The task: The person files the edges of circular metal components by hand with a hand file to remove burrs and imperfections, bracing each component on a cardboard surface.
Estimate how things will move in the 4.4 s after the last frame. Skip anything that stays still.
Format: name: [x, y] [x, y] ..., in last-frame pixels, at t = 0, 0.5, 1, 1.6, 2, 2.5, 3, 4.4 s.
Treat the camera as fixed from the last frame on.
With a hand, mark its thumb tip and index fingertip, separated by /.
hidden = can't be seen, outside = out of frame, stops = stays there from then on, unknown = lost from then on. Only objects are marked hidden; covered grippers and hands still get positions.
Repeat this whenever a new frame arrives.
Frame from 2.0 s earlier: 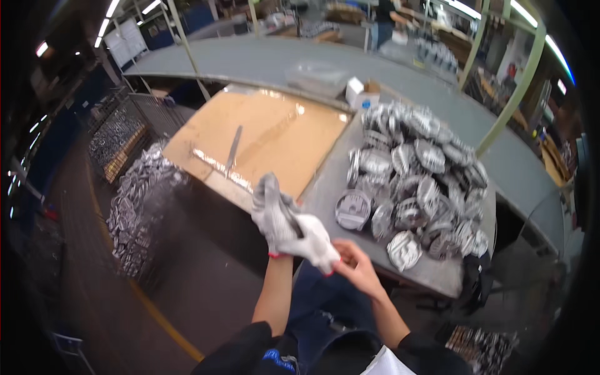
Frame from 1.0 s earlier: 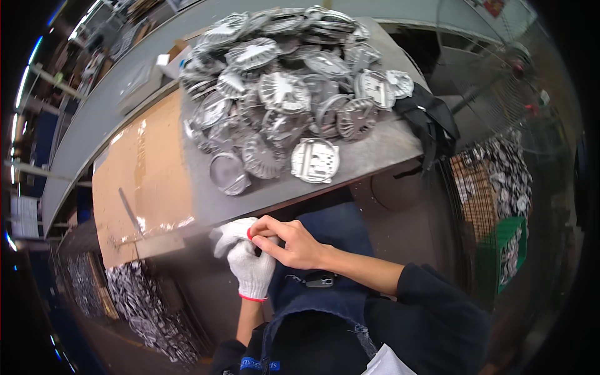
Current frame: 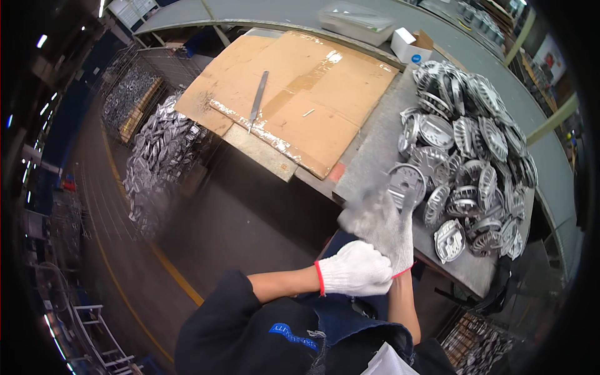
long flat metal hand file: [258, 99] [258, 99] [258, 99] [258, 99] [258, 99] [258, 99] [258, 99] [417, 206]
round finned aluminium casting: [406, 185] [406, 185] [406, 185] [406, 185] [399, 184] [379, 191] stops
small thin metal pin: [308, 112] [308, 112] [312, 114] [370, 217] [411, 243] [396, 219] hidden hidden
left hand: [384, 279]/[372, 274] [351, 215]/[342, 214] [313, 118]/[305, 119] [367, 226]/[363, 220] [390, 174]/[384, 154] [371, 178]/[370, 163] [279, 160]/[279, 157] [337, 160]/[337, 154]
right hand: [412, 192]/[373, 188] [430, 180]/[398, 164] [418, 220]/[394, 210] [377, 220]/[373, 212] [423, 244]/[418, 240] [405, 223]/[404, 212] [279, 141]/[285, 137] [392, 227]/[396, 228]

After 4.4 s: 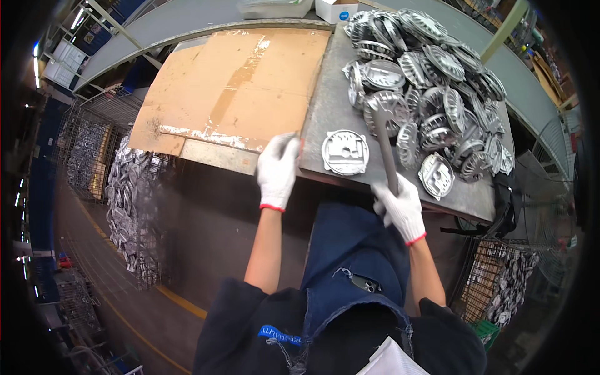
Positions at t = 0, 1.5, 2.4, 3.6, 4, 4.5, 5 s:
long flat metal hand file: [386, 155] [394, 199] [392, 200] [394, 200] [393, 201] [394, 205] [377, 153]
round finned aluminium casting: [345, 153] [343, 162] [340, 163] [348, 164] [340, 166] stops
left hand: [291, 140]/[290, 135] [342, 145]/[336, 133] [353, 148]/[351, 137] [362, 149]/[353, 135] [357, 150]/[351, 143] stops
right hand: [369, 185]/[375, 185] [393, 229]/[396, 235] [394, 228]/[401, 235] [396, 228]/[399, 233] [393, 229]/[395, 230] [399, 235]/[405, 231] [379, 194]/[384, 194]

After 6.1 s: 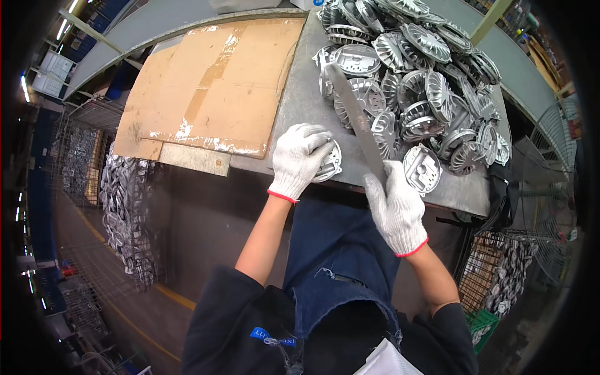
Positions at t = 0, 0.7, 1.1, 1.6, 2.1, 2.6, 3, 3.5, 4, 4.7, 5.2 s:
long flat metal hand file: [358, 124] [334, 124] [310, 120] [322, 112] [321, 117] [351, 157] [365, 189] [341, 160] [349, 145] [360, 139] [387, 159]
left hand: [331, 146]/[327, 137] [327, 145]/[324, 136] [316, 144]/[313, 138] [320, 144]/[317, 137] [322, 141]/[319, 134] [316, 138]/[312, 134] [321, 143]/[316, 137] [322, 151]/[319, 142] [324, 150]/[320, 144] [324, 152]/[320, 140] [319, 160]/[309, 146]
right hand: [362, 178]/[376, 166] [333, 165]/[354, 152] [317, 158]/[329, 142] [317, 156]/[335, 145] [314, 149]/[332, 142] [345, 197]/[360, 183] [366, 220]/[374, 215] [357, 194]/[371, 185] [355, 196]/[371, 184] [354, 185]/[365, 176] [370, 170]/[375, 164]

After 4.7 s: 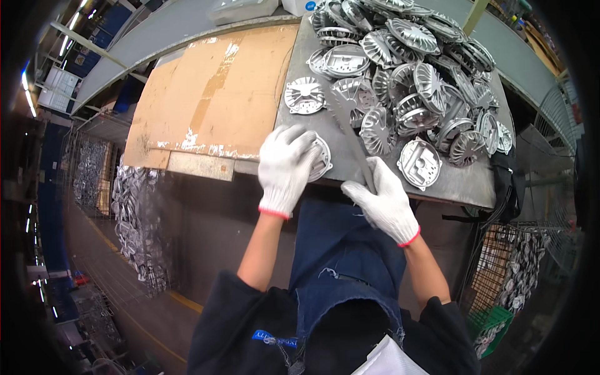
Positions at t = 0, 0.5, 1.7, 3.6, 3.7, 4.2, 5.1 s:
long flat metal hand file: [350, 136] [379, 153] [316, 118] [329, 160] [337, 154] [322, 116] [318, 143]
left hand: [316, 152]/[312, 140] [311, 160]/[300, 147] [314, 140]/[314, 134] [324, 154]/[322, 145] [321, 155]/[317, 147] [331, 150]/[328, 148] [310, 128]/[309, 117]
right hand: [346, 182]/[358, 172] [362, 166]/[368, 159] [312, 156]/[326, 142] [358, 206]/[347, 179] [349, 194]/[344, 163] [331, 153]/[332, 120] [311, 159]/[323, 126]

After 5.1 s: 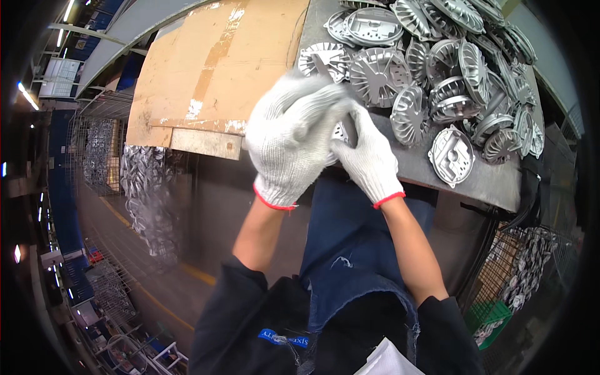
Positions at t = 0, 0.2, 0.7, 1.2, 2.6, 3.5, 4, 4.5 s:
long flat metal hand file: [345, 122] [351, 110] [468, 133] [507, 144] [511, 133] [524, 142] [522, 138] [422, 128]
round finned aluminium casting: [328, 144] [328, 144] [320, 127] [319, 117] [202, 96] stops
small thin metal pin: hidden hidden [335, 166] hidden hidden hidden [384, 229] hidden
left hand: [340, 110]/[340, 97] [306, 108]/[303, 104] [321, 152]/[327, 153] [316, 134]/[312, 130] [413, 217]/[419, 203] [395, 210]/[402, 196] [366, 220]/[378, 214] [296, 104]/[294, 94]
right hand: [336, 140]/[351, 102] [346, 158]/[367, 115] [458, 193]/[442, 171] [495, 211]/[478, 248] [468, 198]/[472, 148] [482, 214]/[491, 153] [488, 203]/[483, 150] [413, 191]/[408, 170]

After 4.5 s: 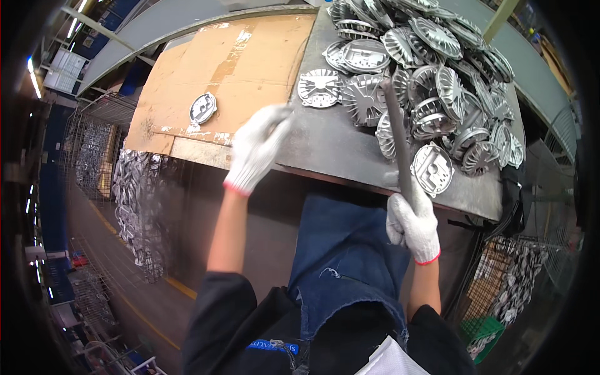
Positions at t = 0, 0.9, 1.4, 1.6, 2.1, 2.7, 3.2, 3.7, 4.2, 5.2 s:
long flat metal hand file: [398, 141] [355, 169] [348, 181] [339, 186] [357, 185] [362, 112] [335, 123] [329, 134] [323, 114] [354, 166]
round finned aluminium casting: [320, 88] [315, 126] [310, 152] [305, 150] [306, 150] [307, 152] [310, 151] [309, 152] [312, 158] [310, 153]
left hand: [285, 121]/[283, 112] [311, 125]/[312, 124] [278, 174]/[284, 169] [275, 166]/[277, 157] [309, 126]/[308, 123] [319, 134]/[314, 127] [319, 136]/[314, 128] [319, 135]/[314, 128] [318, 135]/[317, 127] [320, 145]/[318, 135]
right hand: [392, 198]/[387, 180] [361, 210]/[356, 197] [358, 222]/[353, 209] [351, 222]/[348, 210] [363, 220]/[367, 207] [351, 185]/[369, 171] [346, 171]/[365, 159] [336, 171]/[356, 161] [318, 147]/[333, 142] [353, 210]/[368, 199]

